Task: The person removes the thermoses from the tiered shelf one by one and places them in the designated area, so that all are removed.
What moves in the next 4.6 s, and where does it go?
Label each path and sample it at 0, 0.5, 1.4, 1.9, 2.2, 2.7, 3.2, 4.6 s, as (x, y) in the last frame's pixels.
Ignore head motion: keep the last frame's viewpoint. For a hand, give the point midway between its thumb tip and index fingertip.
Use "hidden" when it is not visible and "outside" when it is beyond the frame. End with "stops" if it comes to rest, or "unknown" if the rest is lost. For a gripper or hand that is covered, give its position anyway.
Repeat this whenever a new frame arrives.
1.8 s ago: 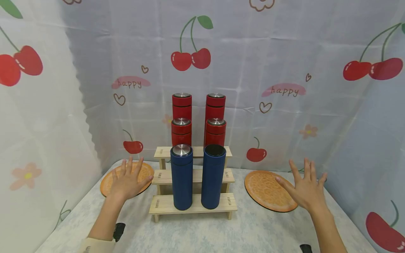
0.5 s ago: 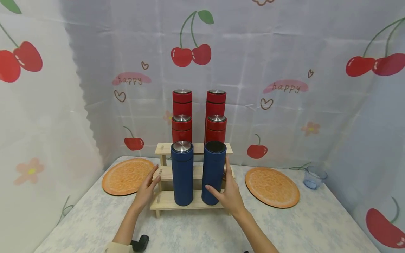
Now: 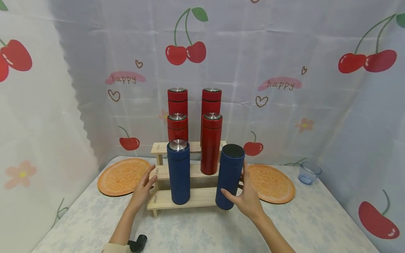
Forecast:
blue thermos with black top: (229, 176) (261, 182) (253, 184) stops
blue thermos with silver top: (179, 172) (179, 172) (179, 172) (179, 172) (179, 172) (179, 172) (182, 173) (280, 186)
right hand: (235, 176) (267, 181) (258, 182) (261, 177) (236, 174) (189, 174) (186, 175) (288, 190)

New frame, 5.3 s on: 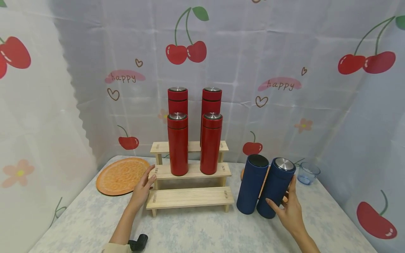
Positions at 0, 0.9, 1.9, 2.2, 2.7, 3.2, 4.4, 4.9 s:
glossy red thermos: (211, 144) (211, 144) (210, 144) (211, 145) (226, 166) (283, 175) (307, 193) (305, 190)
right hand: (282, 189) (290, 177) (215, 142) (215, 144) (232, 166) (287, 174) (314, 189) (310, 188)

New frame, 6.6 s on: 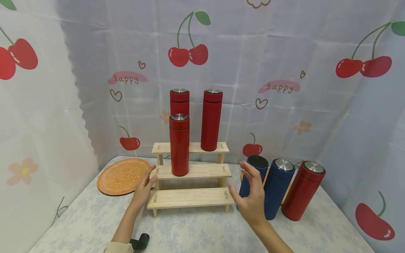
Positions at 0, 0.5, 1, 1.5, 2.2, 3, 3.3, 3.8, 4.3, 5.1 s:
glossy red thermos: (180, 145) (180, 145) (179, 145) (185, 152) (258, 157) (365, 173) (345, 184) (330, 192) stops
right hand: (239, 171) (196, 142) (182, 148) (189, 156) (262, 166) (366, 176) (347, 186) (335, 195) (332, 197) (336, 196)

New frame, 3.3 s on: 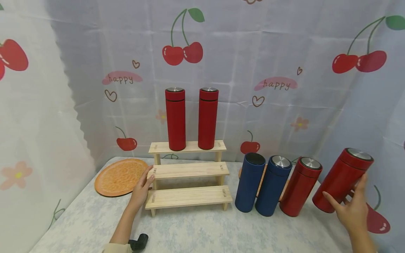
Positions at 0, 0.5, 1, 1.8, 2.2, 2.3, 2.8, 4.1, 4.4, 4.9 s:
glossy red thermos: (342, 180) (327, 187) stops
matte red thermos: (208, 118) (208, 118) (208, 118) (208, 118) (208, 118) (208, 118) (208, 118) (209, 123) (214, 140) (277, 172)
right hand: (343, 182) (332, 191) (329, 193) (333, 191) (344, 172) (334, 166) (234, 148) (211, 125) (218, 144) (279, 179)

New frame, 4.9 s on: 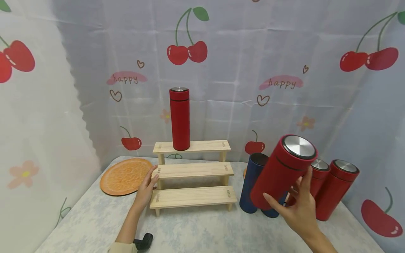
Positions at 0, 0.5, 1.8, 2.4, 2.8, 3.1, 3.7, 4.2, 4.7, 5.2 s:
matte red thermos: (283, 173) (343, 198) (336, 207) (334, 204) stops
matte red thermos: (180, 119) (180, 119) (180, 119) (180, 119) (180, 119) (180, 119) (180, 119) (181, 121) (201, 140) (263, 167)
right hand: (285, 180) (343, 202) (343, 205) (288, 181) (209, 172) (192, 141) (185, 114) (186, 123) (206, 143) (268, 175)

